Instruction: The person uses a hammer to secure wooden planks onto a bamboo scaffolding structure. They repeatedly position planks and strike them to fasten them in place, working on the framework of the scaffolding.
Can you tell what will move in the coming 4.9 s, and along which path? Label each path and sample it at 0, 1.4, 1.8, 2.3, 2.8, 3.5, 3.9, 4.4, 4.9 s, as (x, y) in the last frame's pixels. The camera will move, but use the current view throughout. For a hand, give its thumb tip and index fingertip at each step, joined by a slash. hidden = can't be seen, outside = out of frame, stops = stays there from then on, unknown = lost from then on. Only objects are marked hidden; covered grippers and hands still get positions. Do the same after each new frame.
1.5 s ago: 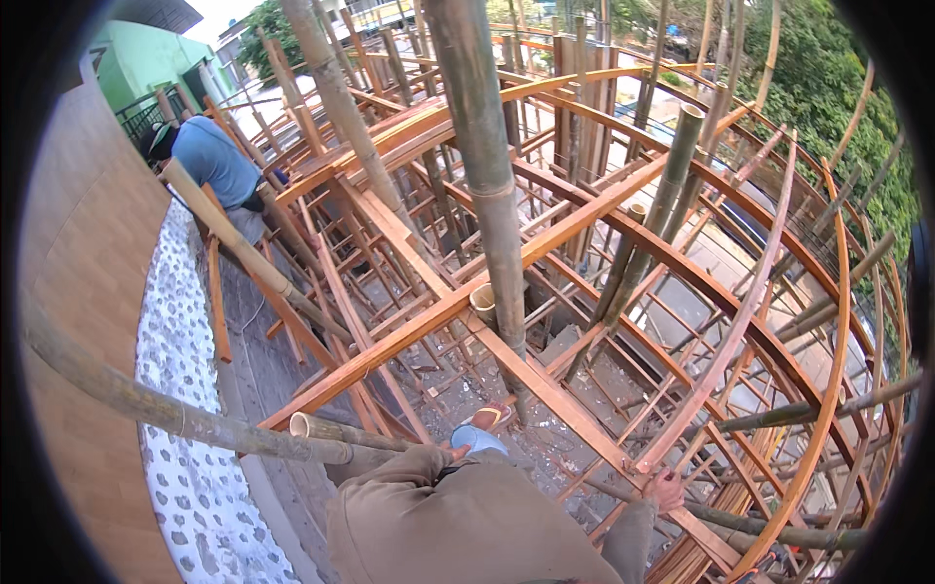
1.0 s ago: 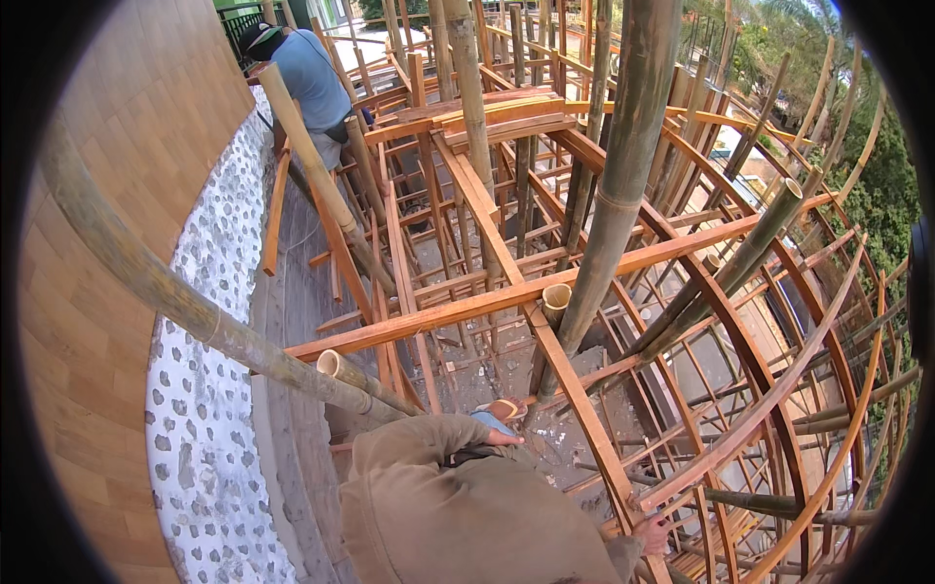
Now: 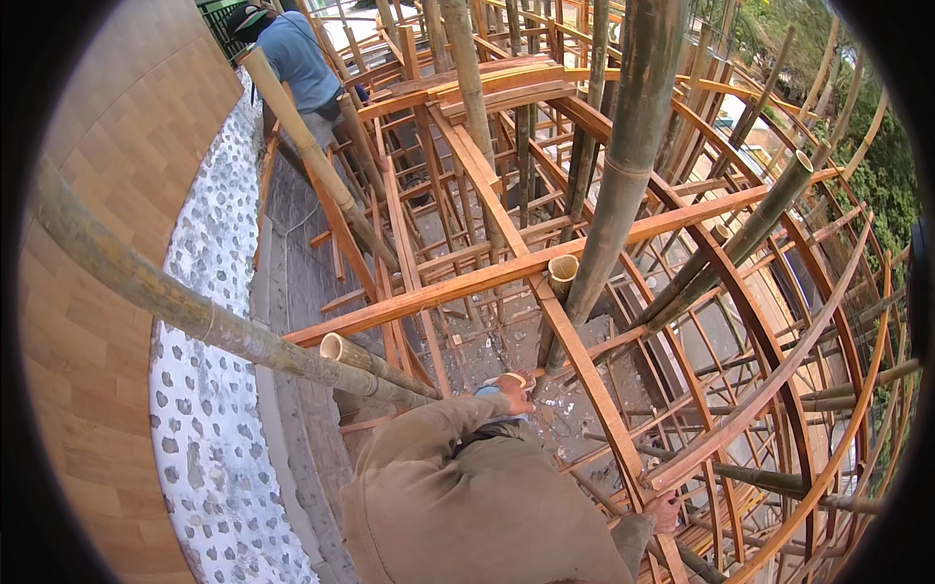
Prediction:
left hand: (536, 412)/(525, 400) (539, 401)/(532, 399) (569, 444)/(562, 438) (645, 470)/(629, 467) (606, 558)/(641, 532) outside outside outside outside

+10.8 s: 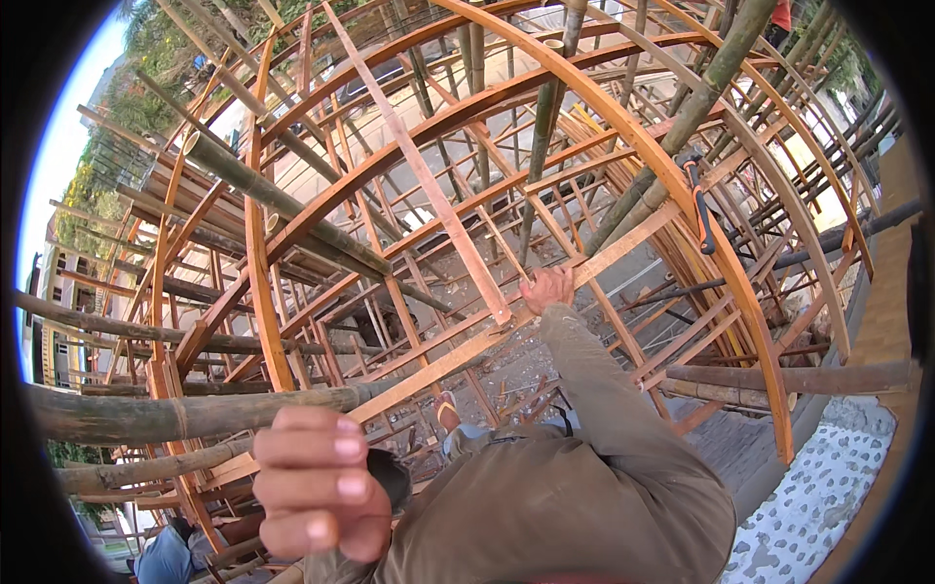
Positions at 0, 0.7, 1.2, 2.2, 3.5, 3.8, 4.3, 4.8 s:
left hand: (377, 528)/(343, 497) (417, 355)/(403, 360) (415, 352)/(402, 358) (414, 355)/(405, 363) stops

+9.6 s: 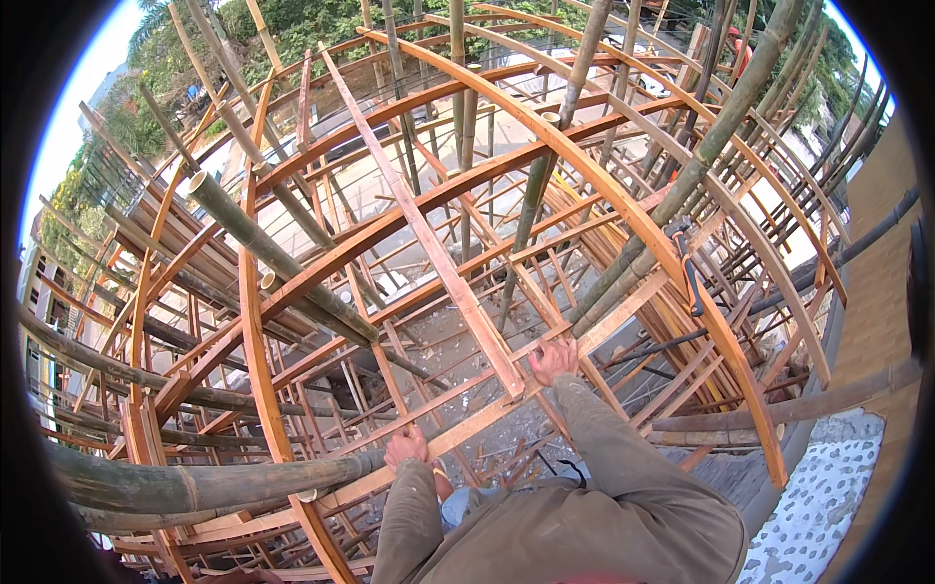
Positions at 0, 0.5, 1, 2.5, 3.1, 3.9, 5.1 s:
left hand: (417, 429)/(408, 432) (419, 428)/(408, 435) (420, 428)/(409, 435) (422, 426)/(410, 432) (422, 426)/(411, 431) (416, 423)/(404, 422) (507, 499)/(507, 497)
right hand: (532, 354)/(541, 353) (534, 354)/(543, 351) (535, 353)/(542, 350) (538, 351)/(543, 348) (536, 350)/(543, 350) (570, 473)/(580, 460) (553, 493)/(546, 490)

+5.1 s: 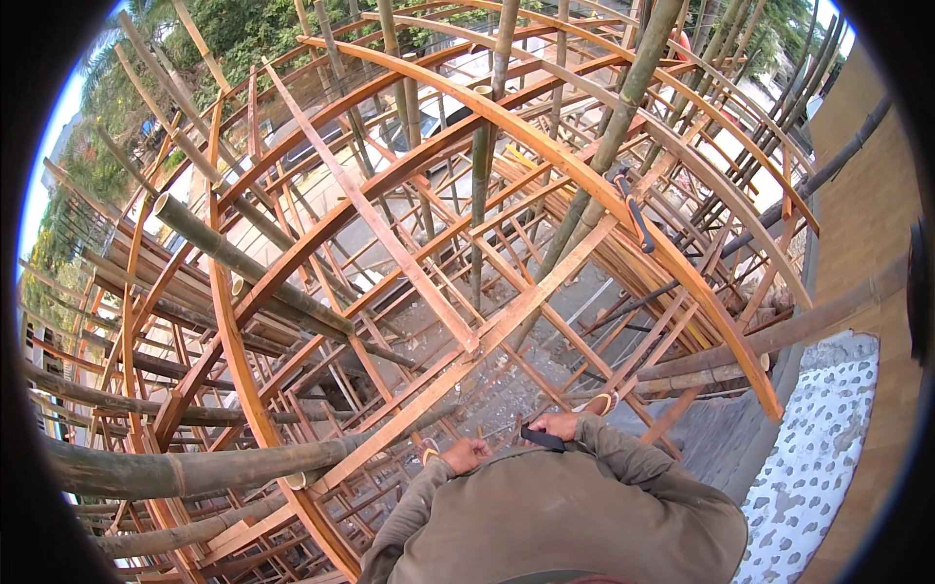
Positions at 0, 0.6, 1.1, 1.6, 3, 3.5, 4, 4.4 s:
left hand: (489, 461)/(490, 460) (486, 459)/(490, 451) (491, 461)/(497, 453) (493, 461)/(493, 457) (510, 443)/(505, 441) (509, 454)/(501, 450) (508, 436)/(505, 438) (508, 435)/(503, 427)

